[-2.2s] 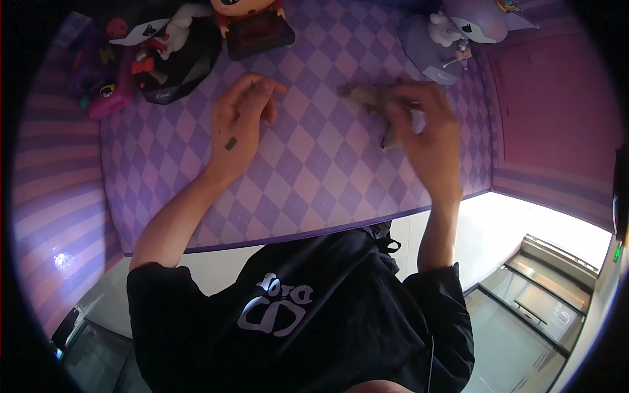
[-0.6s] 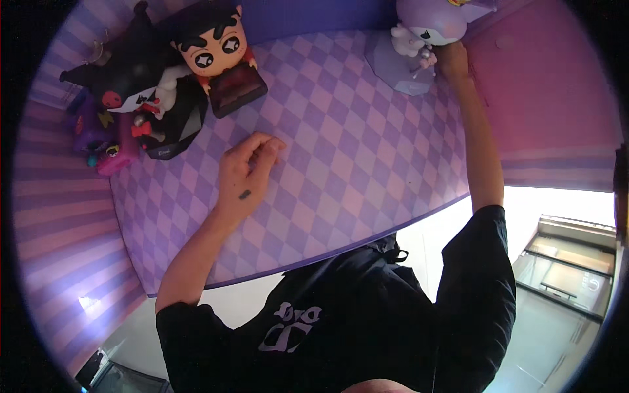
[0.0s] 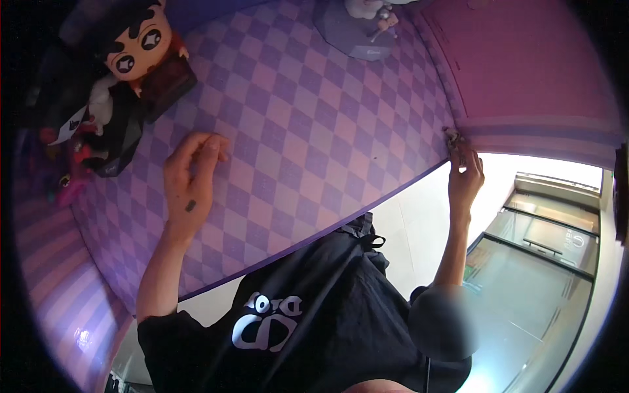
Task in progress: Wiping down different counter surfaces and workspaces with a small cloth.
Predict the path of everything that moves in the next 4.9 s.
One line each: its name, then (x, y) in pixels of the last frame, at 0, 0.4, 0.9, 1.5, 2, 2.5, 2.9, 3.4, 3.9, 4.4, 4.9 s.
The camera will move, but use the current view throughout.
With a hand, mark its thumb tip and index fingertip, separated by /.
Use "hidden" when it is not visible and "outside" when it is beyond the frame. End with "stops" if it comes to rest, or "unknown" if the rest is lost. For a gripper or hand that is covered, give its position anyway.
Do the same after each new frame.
small grey cloth: (452, 139) (378, 163) (261, 64) (248, 124) (307, 201) (332, 193) (120, 217) (219, 176) (180, 175) (112, 233) (98, 257)
left hand: (217, 145)/(226, 145) (218, 140)/(228, 140) (228, 143)/(235, 144) (193, 131)/(208, 131) (203, 131)/(219, 132) (343, 222)/(347, 194) (125, 220)/(117, 206) (224, 199)/(233, 183) (198, 201)/(197, 178) (132, 274)/(118, 243) (118, 281)/(105, 262)
right hand: (455, 151)/(455, 141) (387, 181)/(382, 168) (278, 74)/(269, 66) (266, 143)/(255, 142) (318, 218)/(307, 213) (377, 202)/(373, 194) (446, 146)/(438, 135) (426, 126)/(419, 115) (412, 131)/(406, 120) stops

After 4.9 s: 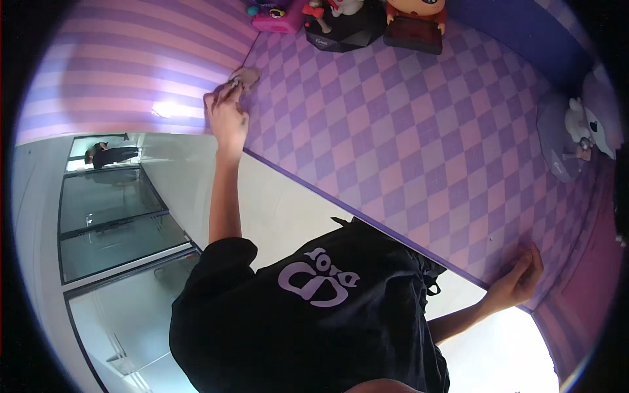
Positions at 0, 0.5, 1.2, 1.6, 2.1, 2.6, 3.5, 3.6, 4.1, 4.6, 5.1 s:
small grey cloth: (243, 80) (336, 128) (274, 111) (404, 188) (283, 46) (352, 10) (351, 15) (356, 8) (361, 49) (485, 222) (560, 249)
left hand: (237, 107)/(244, 88) (304, 138)/(325, 133) (251, 139)/(261, 128) (363, 213)/(375, 215) (276, 78)/(288, 64) (346, 37)/(355, 16) (340, 56)/(357, 32) (347, 48)/(367, 26) (346, 98)/(375, 72) (453, 188)/(478, 200) (456, 112)/(471, 121)
right hand: (529, 256)/(534, 246) (532, 264)/(538, 253) (533, 260)/(538, 248) (535, 255)/(540, 244) (524, 251)/(529, 241) (526, 249)/(530, 238) (524, 252)/(530, 239) (525, 252)/(531, 240) (521, 249)/(527, 238) (502, 248)/(514, 232) (546, 257)/(563, 247)

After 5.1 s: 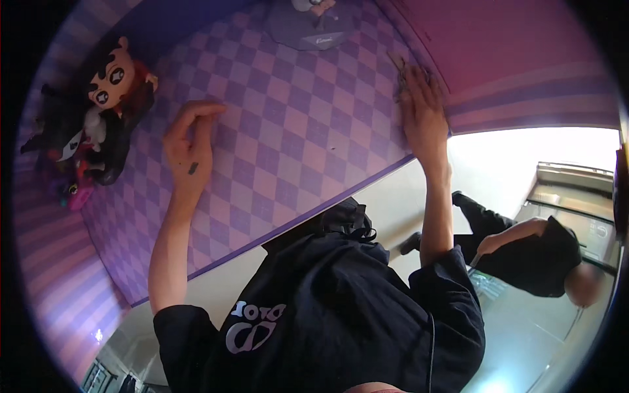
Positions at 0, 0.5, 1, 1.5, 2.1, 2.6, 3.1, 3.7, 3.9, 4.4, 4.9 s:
small grey cloth: (408, 78) (419, 93) (397, 61) (399, 58) (401, 56) (346, 107) (167, 334) (91, 277) (86, 275) (78, 305) (74, 307)
left hand: (208, 117)/(222, 109) (199, 116)/(216, 109) (206, 114)/(223, 109) (233, 115)/(241, 108) (247, 98)/(257, 94) (212, 305)/(213, 298) (188, 332)/(184, 318) (147, 324)/(146, 315) (141, 331)/(140, 323) (124, 337)/(124, 330) (82, 333)/(79, 328)
right hand: (405, 96)/(409, 73) (406, 128)/(403, 103) (392, 93)/(382, 69) (384, 17)/outside (401, 66)/(391, 47) (355, 128)/(343, 107) (163, 329)/(151, 329) (99, 289)/(91, 276) (98, 291)/(90, 275) (90, 320)/(81, 310) (85, 318)/(78, 313)

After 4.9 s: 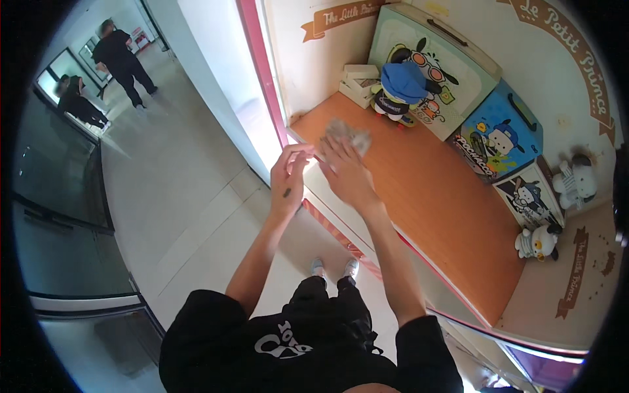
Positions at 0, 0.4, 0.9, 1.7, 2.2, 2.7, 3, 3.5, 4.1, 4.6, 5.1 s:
small grey cloth: (346, 140) (494, 279) (342, 118) (423, 194) (373, 146) (444, 179) (443, 202) (451, 203) (472, 187) (486, 180) (482, 180)
left hand: (306, 157)/(313, 150) (276, 202)/(283, 198) (279, 177)/(289, 172) (292, 183)/(302, 179) (370, 165)/(376, 158) (440, 198)/(445, 196) (438, 230)/(445, 224) (441, 223)/(454, 207) (464, 190)/(468, 189) (472, 193)/(490, 193) (469, 200)/(482, 194)
right hand: (323, 165)/(324, 142) (479, 278)/(489, 269) (307, 136)/(317, 115) (384, 196)/(393, 193) (347, 188)/(349, 167) (411, 208)/(419, 193) (407, 238)/(417, 222) (459, 217)/(458, 212) (483, 215)/(484, 208) (504, 217)/(509, 207) (515, 223)/(519, 214)

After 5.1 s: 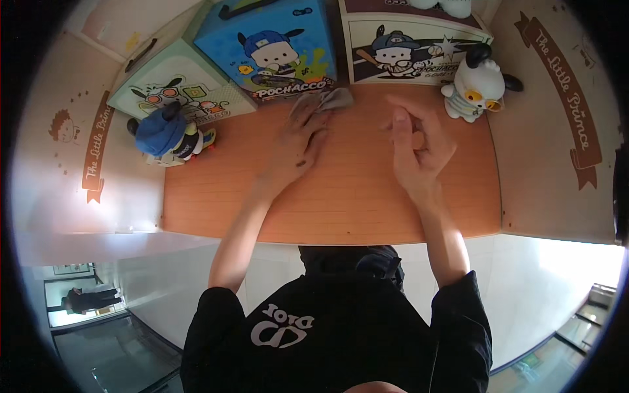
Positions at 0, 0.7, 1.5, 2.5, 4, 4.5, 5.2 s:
small grey cloth: (322, 103) (362, 175) (219, 152) (224, 161) (336, 145) (327, 147) (356, 183)
left hand: (329, 138)/(340, 115) (357, 219)/(372, 202) (241, 169)/(243, 154) (249, 186)/(251, 171) (357, 191)/(366, 170) (347, 200)/(355, 178) (349, 215)/(358, 195)
right hand: (394, 117)/(388, 101) (378, 114)/(374, 98) (378, 116)/(369, 102) (370, 123)/(360, 110) (354, 132)/(347, 128) (374, 113)/(364, 126) (369, 119)/(362, 122)

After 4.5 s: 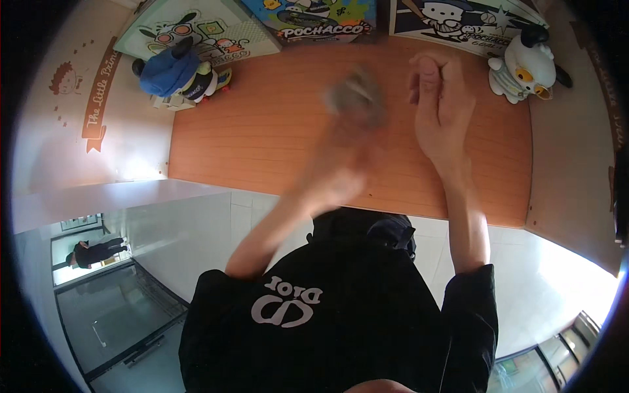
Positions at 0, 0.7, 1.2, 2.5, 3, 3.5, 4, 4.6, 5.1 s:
small grey cloth: (356, 97) (385, 141) (300, 124) (384, 133) (396, 128) (403, 145) (397, 123) (348, 75) (368, 74)
left hand: (371, 158)/(383, 136) (372, 176)/(386, 154) (281, 119)/(281, 103) (369, 149)/(384, 134) (386, 146)/(393, 128) (400, 159)/(395, 135) (395, 135)/(393, 113) (344, 86)/(339, 75) (356, 84)/(368, 67)
right hand: (420, 64)/(405, 77) (413, 69)/(403, 72) (410, 68)/(401, 64) (411, 72)/(403, 63) (420, 65)/(413, 57) (418, 65)/(411, 57) (419, 64)/(413, 57) (427, 60)/(426, 59) (425, 56)/(424, 55)

